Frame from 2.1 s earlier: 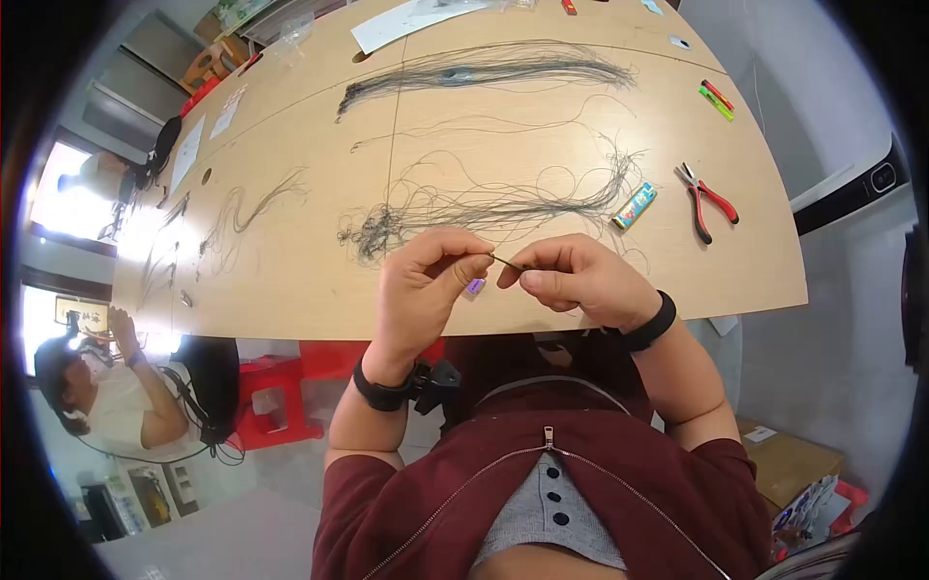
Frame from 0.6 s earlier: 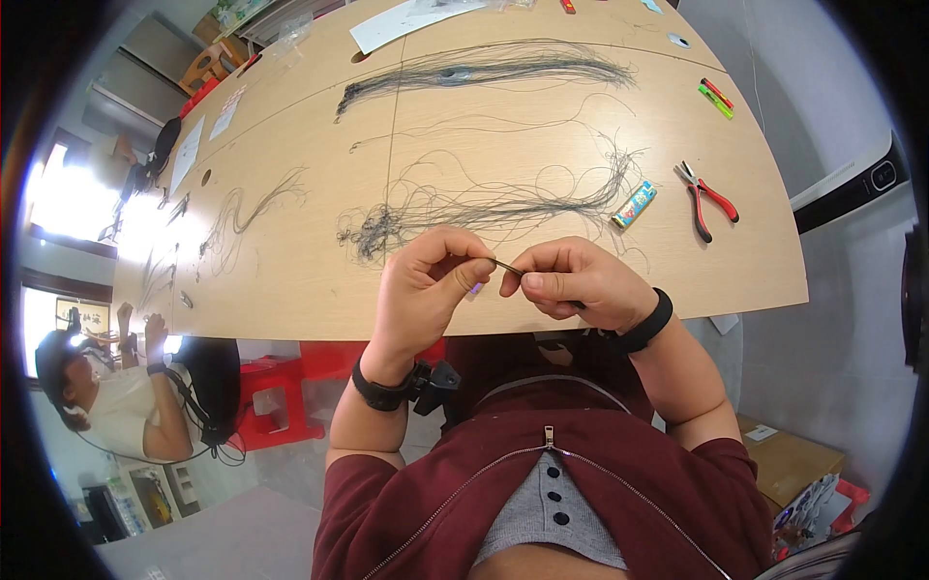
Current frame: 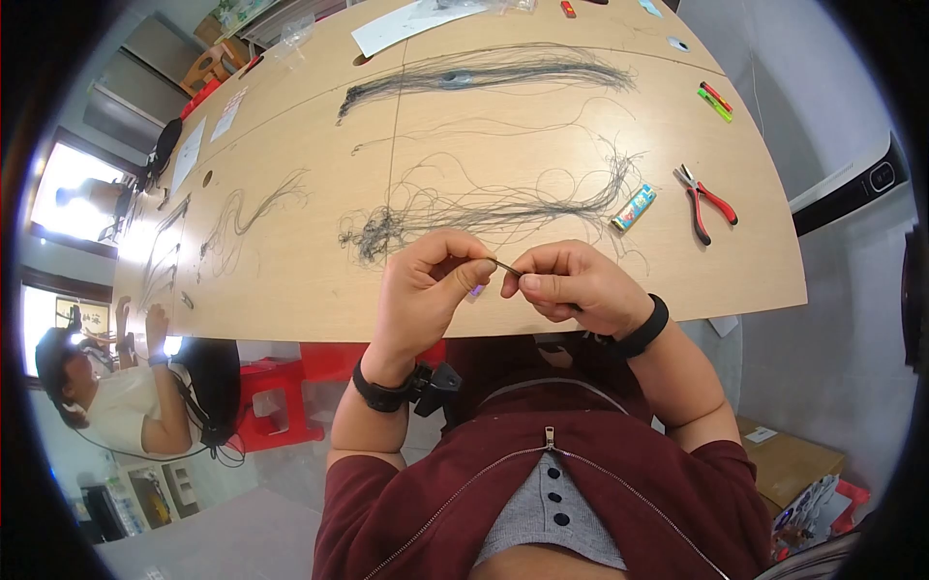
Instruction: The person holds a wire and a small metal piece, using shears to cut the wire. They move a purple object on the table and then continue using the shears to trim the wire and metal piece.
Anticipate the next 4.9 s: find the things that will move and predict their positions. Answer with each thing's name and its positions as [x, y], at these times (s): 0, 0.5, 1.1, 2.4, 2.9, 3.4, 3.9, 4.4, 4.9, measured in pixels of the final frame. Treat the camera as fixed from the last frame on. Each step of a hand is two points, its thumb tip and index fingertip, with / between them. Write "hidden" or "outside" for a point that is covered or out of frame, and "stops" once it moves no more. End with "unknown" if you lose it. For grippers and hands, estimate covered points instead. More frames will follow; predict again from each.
black thread shears: [531, 280] [528, 284] [527, 284] [540, 245] [554, 225] [530, 232] [527, 240] [528, 231] [616, 141]
thin wire with metal hook: [559, 290] [559, 293] [560, 293] [559, 284] [558, 278] [555, 278] [552, 276] [499, 238] [478, 163]
left hand: [490, 263]/[486, 261] [485, 266]/[483, 262] [486, 267]/[482, 265] [485, 259]/[488, 247] [475, 255]/[475, 238] [488, 265]/[478, 241] [481, 261]/[494, 244] [403, 226]/[401, 218] [321, 155]/[321, 154]
right hand: [524, 281]/[505, 295] [521, 284]/[502, 298] [520, 282]/[503, 300] [505, 260]/[512, 254] [525, 237]/[523, 236] [500, 244]/[494, 246] [498, 257]/[494, 257] [502, 240]/[498, 253] [621, 130]/[599, 148]

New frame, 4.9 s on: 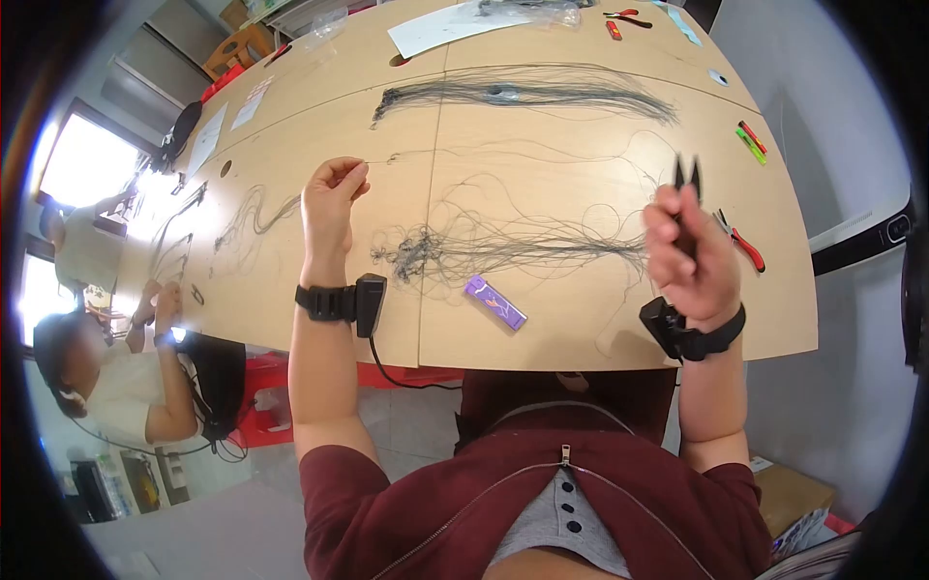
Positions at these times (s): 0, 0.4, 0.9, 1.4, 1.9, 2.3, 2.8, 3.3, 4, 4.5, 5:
black thread shears: [687, 203] [735, 177] [727, 173] [720, 167] [683, 193] [690, 251] [643, 276] [568, 278] [490, 260] [492, 257] [511, 241]
thin wire with metal hook: [537, 197] [558, 152] [548, 155] stops
thin wire with metal hook: hidden hidden hidden hidden hidden [519, 246] [524, 249] [548, 265] [565, 278] [562, 278] [555, 273]
left hand: [362, 165]/[361, 163] [391, 156]/[387, 157] [392, 155]/[389, 156] [366, 176]/[368, 176] [363, 247]/[360, 241] [369, 262]/[366, 256] [365, 253]/[363, 248] [413, 270]/[411, 260] [457, 285]/[457, 279] [456, 284]/[453, 277] [416, 263]/[410, 251]
right hand: [692, 192]/[670, 207] [735, 150]/[726, 132] [725, 150]/[710, 128] [713, 152]/[693, 135] [652, 203]/[644, 200] [657, 260]/[650, 253] [617, 288]/[611, 278] [543, 295]/[536, 282] [473, 275]/[469, 269] [476, 275]/[474, 269] [486, 264]/[480, 262]

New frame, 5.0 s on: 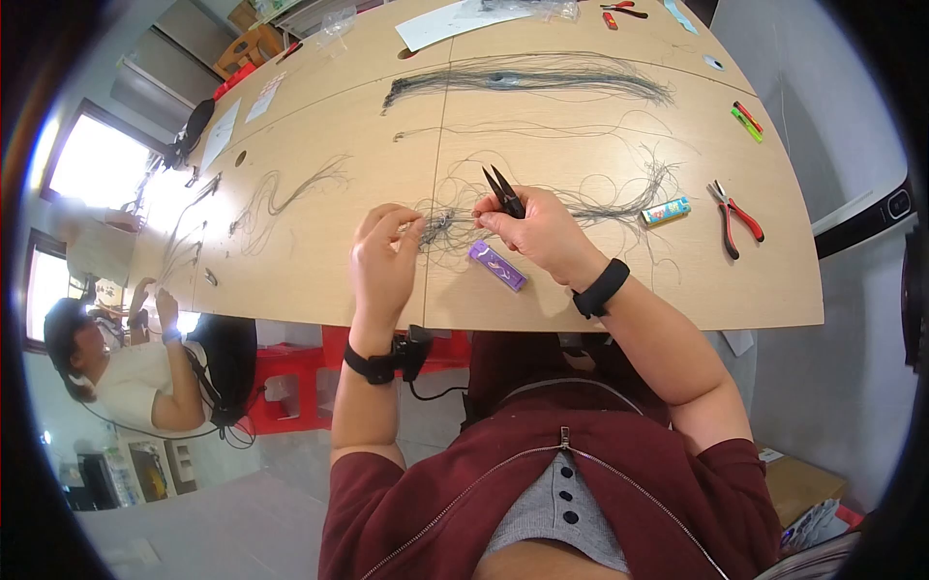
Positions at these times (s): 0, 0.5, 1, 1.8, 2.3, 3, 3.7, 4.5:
black thread shears: [508, 199] [512, 207] [513, 209] [518, 209] [526, 211] [520, 244] [520, 243] [529, 256]
thin wire with metal hook: [552, 229] [569, 232] [568, 231] [572, 234] [576, 233] [573, 236] stops
left hand: [421, 221]/[415, 211] [468, 223]/[468, 218] [472, 228]/[471, 222] [484, 241]/[481, 234] [473, 231]/[474, 226] [465, 225]/[461, 222] [470, 227]/[466, 224] [490, 242]/[493, 216]
right hand: [486, 220]/[480, 219] [488, 228]/[485, 226] [487, 226]/[488, 228] [492, 222]/[495, 229] [499, 225]/[498, 230] [508, 260]/[506, 244] [511, 258]/[503, 242] [527, 251]/[510, 263]

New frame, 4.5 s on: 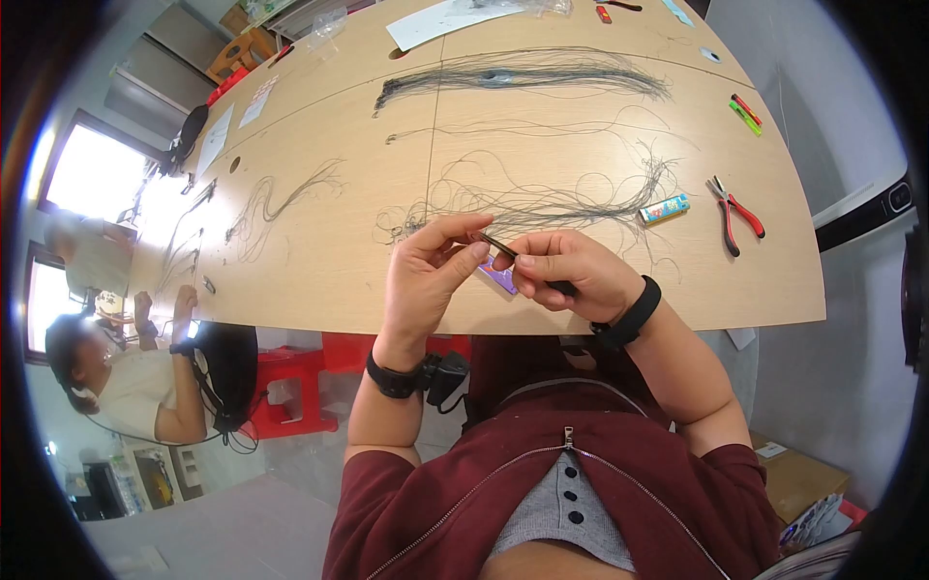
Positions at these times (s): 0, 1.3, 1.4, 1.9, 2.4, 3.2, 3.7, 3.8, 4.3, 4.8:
black thread shears: [523, 262] [523, 266] [523, 268] [522, 269] [524, 270] [524, 267] [524, 267] [526, 264] [546, 243] [542, 240]
left hand: [483, 249]/[486, 221] [476, 244]/[479, 240] [476, 245]/[480, 240] [482, 249]/[485, 244] [484, 250]/[489, 247] [486, 250]/[490, 246] [488, 251]/[492, 248] [490, 250]/[495, 248] [494, 253]/[499, 241] [509, 257]/[512, 244]
right hand: [521, 257]/[503, 269] [520, 257]/[499, 271] [520, 257]/[499, 271] [520, 260]/[499, 274] [521, 261]/[499, 274] [524, 258]/[500, 273] [519, 258]/[506, 278] [526, 253]/[509, 271] [513, 251]/[507, 227] [514, 245]/[524, 232]

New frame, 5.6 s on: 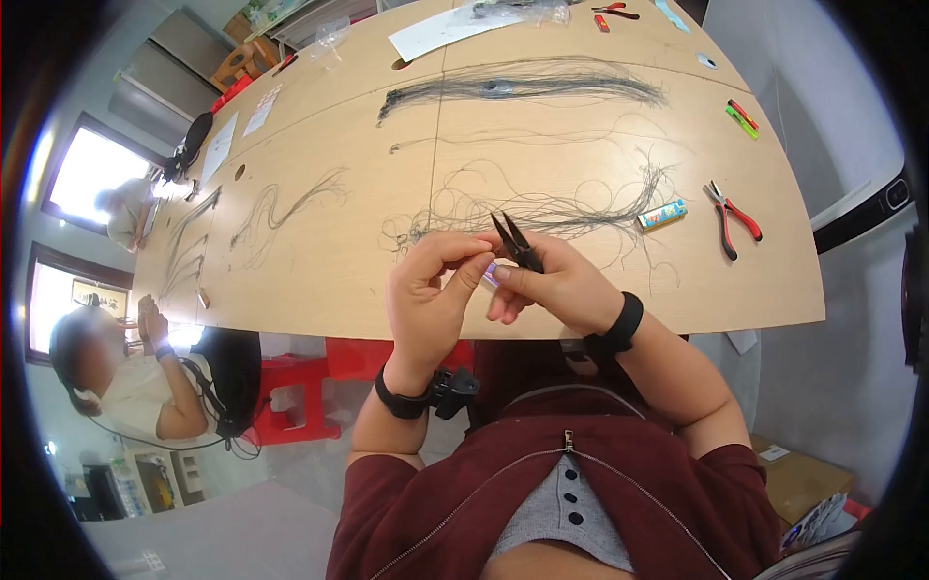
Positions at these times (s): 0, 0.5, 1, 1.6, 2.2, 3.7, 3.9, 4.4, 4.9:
black thread shears: [521, 249] [557, 215] [712, 129] [713, 146] [704, 143] [691, 188] [692, 190] [687, 193] [670, 195]
thin wire with metal hook: [573, 261] [514, 217] [547, 136] [540, 149] [539, 133] stops
left hand: [484, 256]/[485, 246] [328, 180]/[328, 176] [383, 147]/[384, 149] [390, 149]/[388, 152] [378, 232]/[380, 227] [391, 254]/[388, 252] [391, 254]/[386, 254] [390, 246]/[390, 250] [388, 226]/[391, 232]
right hand: [497, 269]/[475, 250] [534, 228]/[522, 229] [705, 107]/[691, 94] [709, 122]/[699, 111] [698, 114]/[685, 99] [686, 161]/[659, 150] [688, 165]/[660, 154] [683, 170]/[654, 159] [659, 178]/[632, 173]

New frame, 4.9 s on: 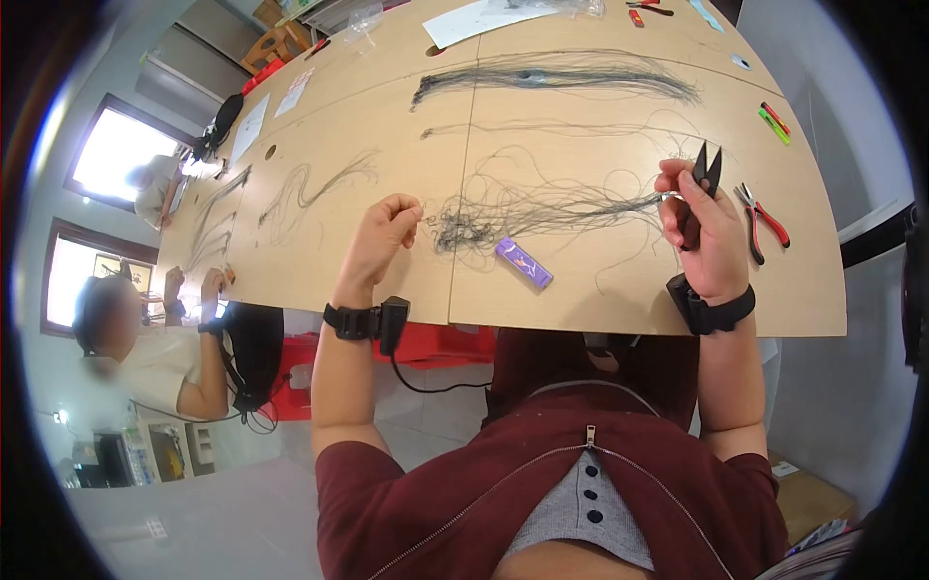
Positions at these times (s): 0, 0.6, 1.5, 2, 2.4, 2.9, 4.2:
black thread shears: [701, 191] [611, 218] [622, 221] [616, 223] [600, 232] [592, 248] [606, 268]
thin wire with metal hook: [552, 210] [638, 232] [645, 238] [644, 242] [635, 239] [634, 242] [639, 255]
left hand: [419, 208]/[421, 214] [562, 219]/[559, 215] [566, 238]/[564, 227] [559, 242]/[558, 229] [540, 227]/[538, 216] [546, 229]/[542, 220] [567, 249]/[571, 223]
right hand: [691, 174]/[664, 167] [573, 225]/[565, 217] [587, 230]/[584, 231] [584, 231]/[579, 227] [597, 243]/[583, 218] [582, 266]/[576, 234] [606, 260]/[581, 266]

